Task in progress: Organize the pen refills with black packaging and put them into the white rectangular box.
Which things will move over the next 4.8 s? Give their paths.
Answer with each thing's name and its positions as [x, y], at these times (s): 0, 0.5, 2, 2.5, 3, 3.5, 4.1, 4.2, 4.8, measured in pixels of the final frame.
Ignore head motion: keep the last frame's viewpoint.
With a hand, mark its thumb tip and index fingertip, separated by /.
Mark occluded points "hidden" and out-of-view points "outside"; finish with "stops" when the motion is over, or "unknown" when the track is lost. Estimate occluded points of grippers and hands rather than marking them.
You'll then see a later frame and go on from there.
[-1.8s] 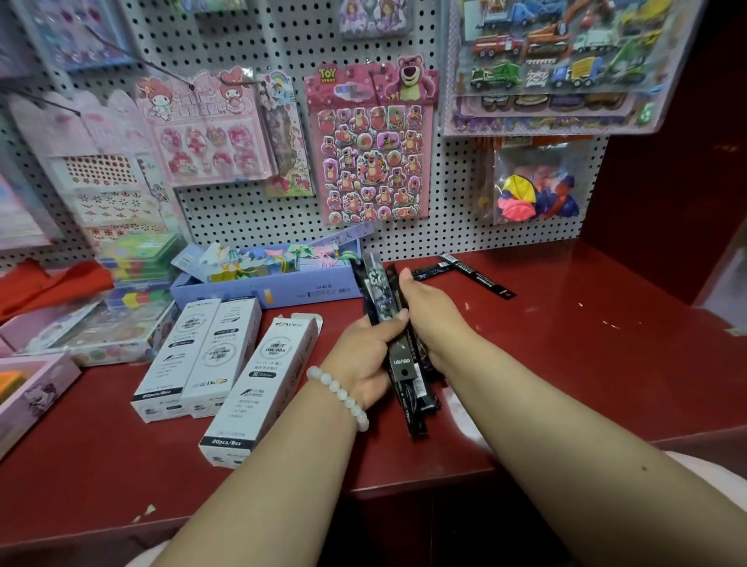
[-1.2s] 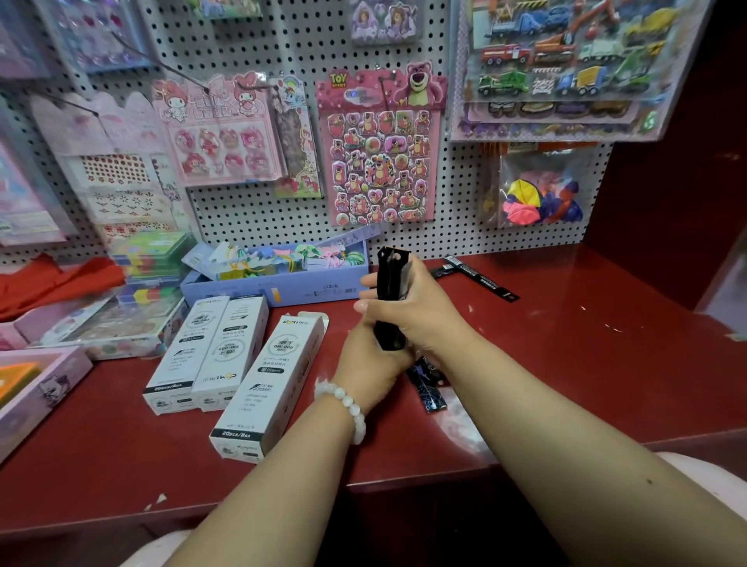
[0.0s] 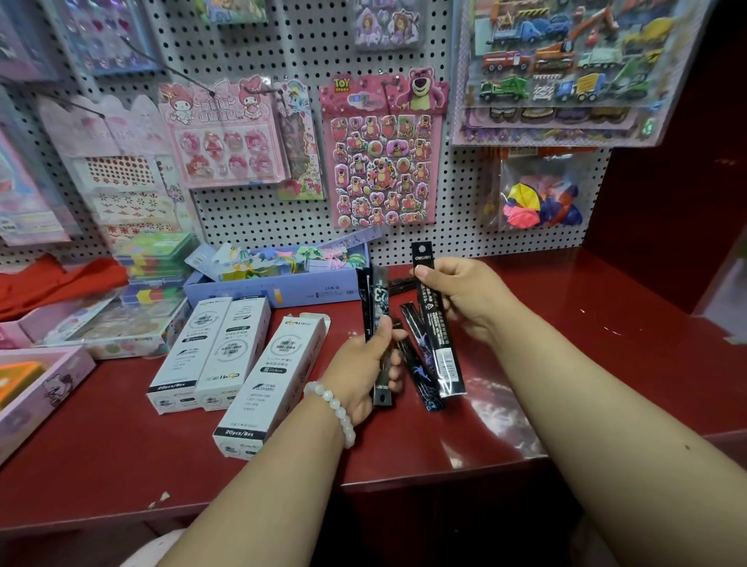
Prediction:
white rectangular refill box: [273, 383] [273, 383] [331, 337] [345, 311] [335, 317] [337, 314] [338, 307] [338, 307] [343, 312]
bundle of black-packaged pen refills: [382, 337] [399, 342] [431, 265] [461, 210] [451, 220] [392, 256] [359, 279] [351, 281] [351, 287]
left hand: [393, 315]/[410, 337] [427, 346]/[425, 350] [352, 330]/[332, 282] [356, 333]/[320, 248] [341, 335]/[299, 260] [353, 331]/[309, 254] [359, 329]/[311, 246] [357, 326]/[308, 245] [361, 333]/[319, 248]
right hand: [413, 270]/[428, 282] [385, 278]/[413, 281] [432, 241]/[438, 245] [460, 188]/[469, 200] [432, 202]/[446, 191] [337, 283]/[366, 237] [415, 227]/[367, 234] [429, 250]/[374, 242] [375, 266]/[358, 262]

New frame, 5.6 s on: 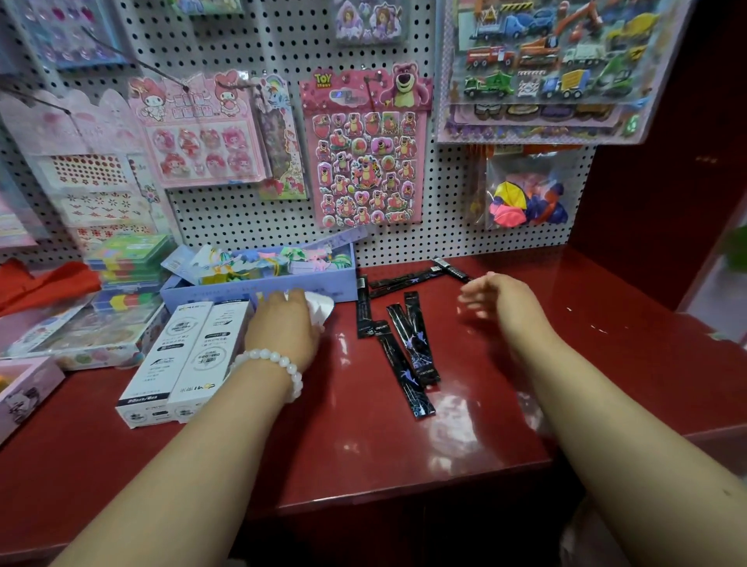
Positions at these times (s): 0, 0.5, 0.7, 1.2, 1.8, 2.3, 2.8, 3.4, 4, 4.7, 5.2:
white rectangular refill box: [313, 313] [265, 374] stops
bundle of black-packaged pen refills: [409, 351] [409, 351] [409, 351] [398, 360] [390, 360] [367, 367] [362, 362] [360, 361] [379, 362] [386, 310] [412, 300]
black-packaged pen refill: [453, 271] [457, 275] [463, 294] [417, 345] hidden hidden hidden hidden hidden hidden hidden
black-packaged pen refill: [406, 281] [406, 281] [406, 281] [406, 281] [406, 281] [397, 281] [391, 292] [406, 335] [399, 348] [396, 320] hidden
left hand: [314, 324]/[297, 299] [394, 314]/[373, 314] [391, 317]/[363, 328] [377, 304]/[379, 340] [407, 330]/[392, 340] [372, 347]/[382, 344] [369, 344]/[376, 343] [365, 342]/[370, 337] [381, 308]/[407, 328] [405, 291]/[405, 279] [430, 328]/[438, 313]
right hand: [484, 280]/[463, 293] [465, 286]/[471, 294] [458, 310]/[470, 318] [426, 308]/[419, 313] [441, 300]/[402, 323] [409, 280]/[412, 270] [409, 300]/[415, 292] [420, 352]/[433, 343] [390, 328]/[391, 329] [394, 277]/[389, 270] [370, 314]/[390, 272]

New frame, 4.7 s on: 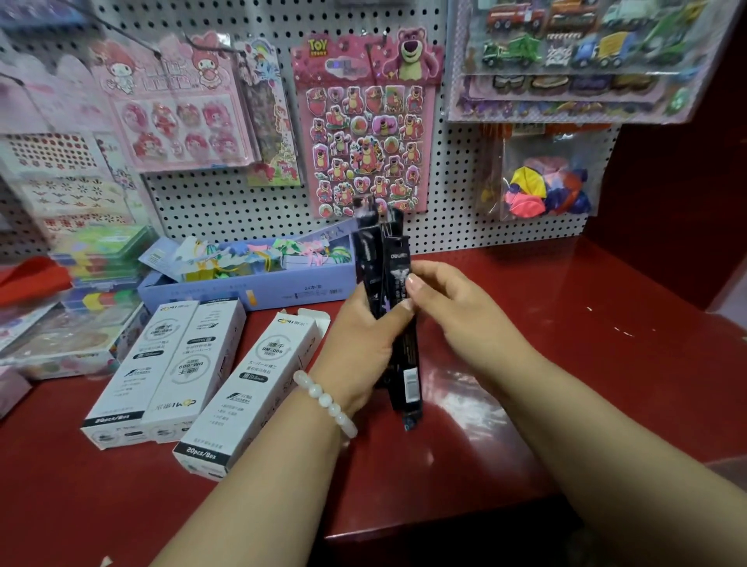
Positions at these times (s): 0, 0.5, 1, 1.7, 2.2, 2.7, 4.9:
white rectangular refill box: [252, 392] [252, 392] [252, 392] [252, 392] [252, 392] [252, 392] [363, 292]
bundle of black-packaged pen refills: [391, 313] [421, 303] [429, 302] [427, 335] [421, 345] [433, 320] [471, 281]
left hand: [415, 293]/[413, 278] [443, 336]/[452, 318] [431, 360]/[435, 352] [393, 310]/[430, 336] [461, 367]/[460, 382] [439, 370]/[426, 366] [369, 324]/[335, 237]
right hand: [402, 278]/[396, 268] [375, 322]/[399, 272] [391, 317]/[411, 301] [422, 306]/[435, 309] [411, 310]/[423, 311] [413, 323]/[419, 324] [462, 275]/[462, 261]

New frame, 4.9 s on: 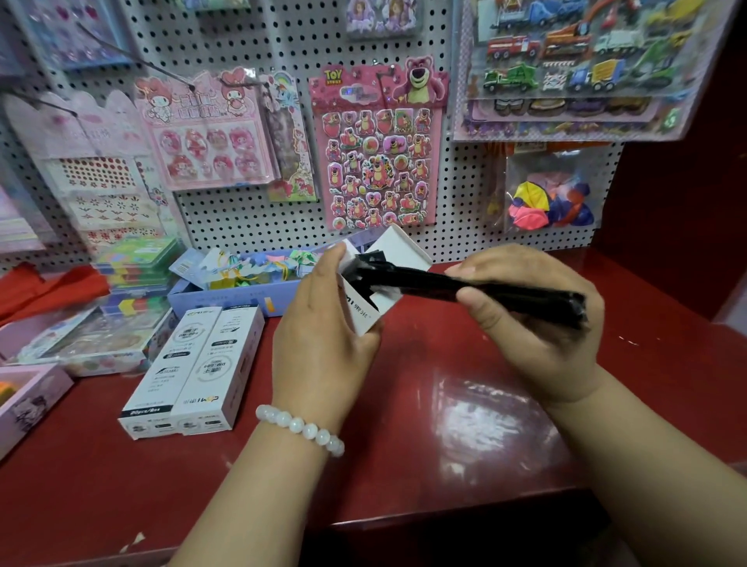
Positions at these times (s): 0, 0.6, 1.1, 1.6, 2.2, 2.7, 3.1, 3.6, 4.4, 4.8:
white rectangular refill box: [369, 298] [369, 301] [370, 304] [366, 299] [380, 312] [365, 306] [358, 312] [355, 316] [380, 328] [385, 327]
bundle of black-packaged pen refills: [467, 289] hidden hidden [463, 292] [427, 219] [385, 256] [354, 273] [348, 269] hidden hidden
left hand: [377, 329]/[346, 249] [378, 335]/[356, 276] [388, 328]/[363, 274] [378, 324]/[351, 286] [390, 336]/[351, 256] [399, 320]/[347, 251] [393, 318]/[332, 241] [392, 299]/[309, 225] [375, 277]/[370, 253] [365, 271]/[372, 253]

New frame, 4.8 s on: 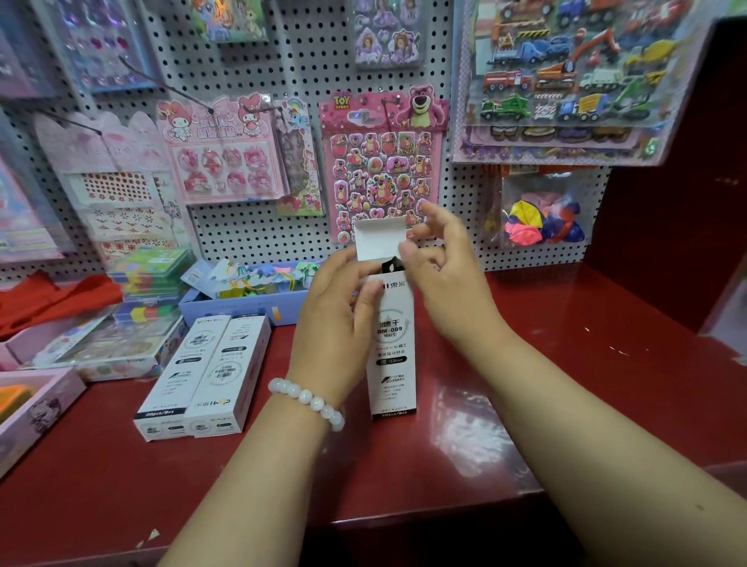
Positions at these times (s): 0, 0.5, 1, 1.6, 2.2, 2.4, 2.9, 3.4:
white rectangular refill box: [391, 333] [393, 339] [392, 343] [392, 340] [317, 365] [295, 369] [331, 368] [270, 363]
left hand: [373, 281]/[379, 265] [377, 268]/[373, 246] [381, 278]/[376, 272] [383, 306]/[379, 269] [316, 337]/[310, 335] [248, 356]/[226, 335] [250, 413]/[229, 362] [221, 419]/[216, 364]
right hand: [400, 242]/[415, 205] [390, 250]/[380, 246] [392, 282]/[384, 254] [396, 353]/[404, 275] [350, 356]/[359, 327] [311, 414]/[316, 342] [321, 390]/[331, 353] [270, 412]/[275, 352]

